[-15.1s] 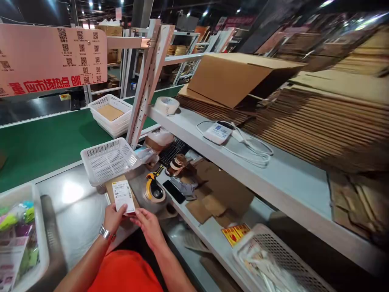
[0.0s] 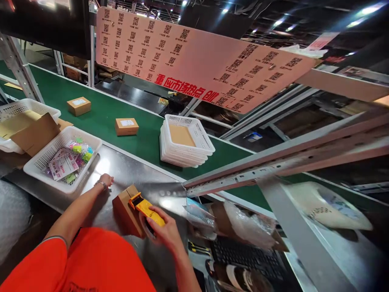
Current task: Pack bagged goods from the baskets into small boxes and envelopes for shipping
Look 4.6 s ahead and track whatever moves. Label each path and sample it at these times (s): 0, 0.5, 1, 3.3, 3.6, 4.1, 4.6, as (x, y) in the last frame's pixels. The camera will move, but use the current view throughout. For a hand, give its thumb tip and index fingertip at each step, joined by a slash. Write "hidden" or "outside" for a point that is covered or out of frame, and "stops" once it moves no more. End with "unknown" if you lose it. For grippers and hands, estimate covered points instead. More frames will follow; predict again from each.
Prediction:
white shipping label: hidden hidden hidden (123, 198) (114, 202) hidden hidden
small brown cardboard box: (128, 211) (128, 211) (134, 210) (142, 207) (133, 209) (115, 203) (115, 203)
yellow tape dispenser: (148, 213) (147, 216) (161, 233) (171, 225) stops
white basket of colorful bagged goods: (64, 158) (64, 158) (64, 158) (70, 158) (86, 169) (100, 174) (99, 173)
pink printed packet: (63, 165) (63, 165) (63, 165) (65, 165) (79, 174) (90, 177) (98, 171)
left hand: (116, 177)/(114, 183) (122, 188)/(117, 191) (131, 190)/(122, 198) (83, 185)/(83, 180) (91, 204)/(95, 194) (96, 208)/(101, 202) (97, 207)/(102, 202)
right hand: (149, 219)/(149, 211) (149, 219)/(151, 211) (163, 243)/(162, 229) (156, 212)/(157, 209) (150, 203)/(153, 202) (98, 178)/(102, 167) (102, 171)/(106, 170)

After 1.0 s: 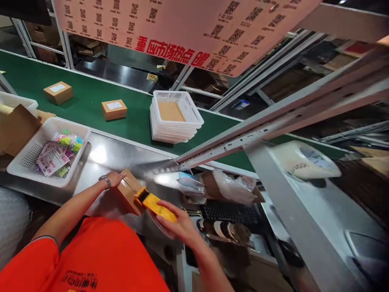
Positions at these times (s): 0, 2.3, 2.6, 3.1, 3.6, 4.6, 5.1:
white shipping label: hidden (119, 183) (111, 188) hidden hidden hidden hidden
small brown cardboard box: (129, 193) (138, 188) (129, 192) (109, 190) (109, 190) (129, 193) (134, 196)
yellow tape dispenser: (157, 208) (166, 200) stops
white basket of colorful bagged goods: (50, 151) (58, 153) (77, 162) (93, 164) (92, 163) stops
pink printed packet: (52, 159) (54, 161) (71, 168) (83, 169) (91, 161) (132, 184) (136, 186)
left hand: (126, 174)/(118, 183) (78, 178)/(77, 172) (89, 194)/(91, 184) (94, 197)/(99, 190) (95, 195)/(99, 190) (115, 189)/(115, 174) (117, 184)/(121, 185)
right hand: (158, 218)/(157, 205) (152, 190)/(152, 187) (145, 183)/(148, 181) (92, 168)/(94, 156) (95, 160)/(98, 159) (145, 187)/(138, 186) (147, 187)/(142, 185)

